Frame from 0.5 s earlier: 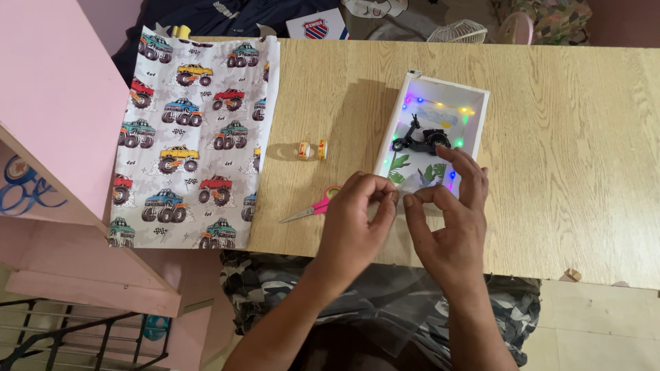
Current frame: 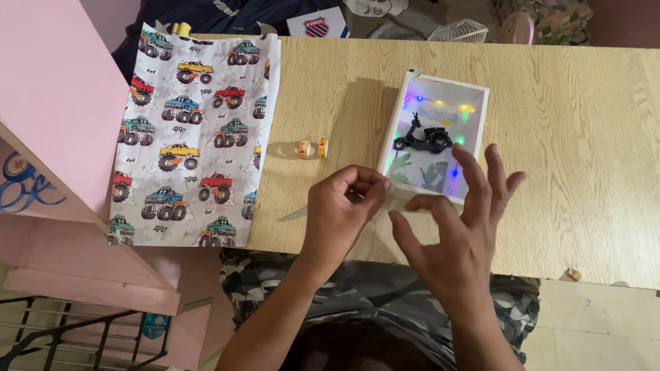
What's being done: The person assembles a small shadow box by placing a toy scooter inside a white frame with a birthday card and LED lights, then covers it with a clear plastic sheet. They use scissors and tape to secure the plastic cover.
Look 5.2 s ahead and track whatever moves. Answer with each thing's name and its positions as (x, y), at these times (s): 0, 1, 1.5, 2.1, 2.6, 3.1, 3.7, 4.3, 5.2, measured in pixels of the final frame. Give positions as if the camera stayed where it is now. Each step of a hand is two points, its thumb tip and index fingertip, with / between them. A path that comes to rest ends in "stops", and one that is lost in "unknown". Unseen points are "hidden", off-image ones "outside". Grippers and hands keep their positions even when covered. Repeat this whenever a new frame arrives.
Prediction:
clear plastic sheet: (412, 216) (453, 165) (451, 166) (451, 169) (451, 172) (444, 174) (446, 190) (455, 186) (434, 180)
left hand: (385, 186)/(386, 185) (372, 188)/(379, 190) (382, 189)/(383, 190) (389, 196)/(383, 198) (387, 195)/(385, 200) (387, 191)/(376, 180) (400, 194)/(386, 165) (384, 185)/(380, 183) (378, 194)/(359, 166)
right hand: (395, 214)/(414, 210) (399, 196)/(408, 192) (398, 191)/(409, 188) (398, 196)/(405, 192) (398, 193)/(410, 189) (397, 191)/(403, 185) (415, 188)/(433, 182) (407, 195)/(421, 181) (404, 215)/(412, 213)

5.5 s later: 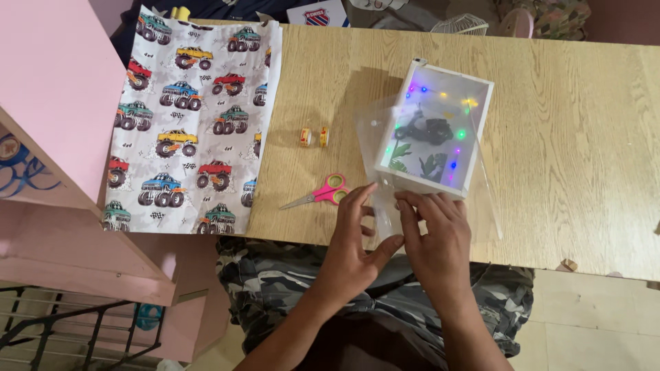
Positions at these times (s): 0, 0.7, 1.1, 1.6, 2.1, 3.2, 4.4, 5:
clear plastic sheet: (428, 175) (414, 173) (411, 176) (423, 168) (447, 197) (444, 198) (460, 203) (460, 204)
left hand: (404, 242)/(375, 185) (347, 221)/(345, 172) (344, 211)/(350, 167) (360, 229)/(365, 180) (389, 270)/(380, 199) (383, 212)/(377, 186) (393, 219)/(385, 204) (384, 209)/(386, 205)
right hand: (401, 206)/(401, 197) (404, 217)/(396, 201) (400, 274)/(386, 259) (420, 217)/(418, 185) (419, 192)/(409, 176) (409, 197)/(402, 184) (402, 200)/(401, 193) (400, 201)/(400, 194)

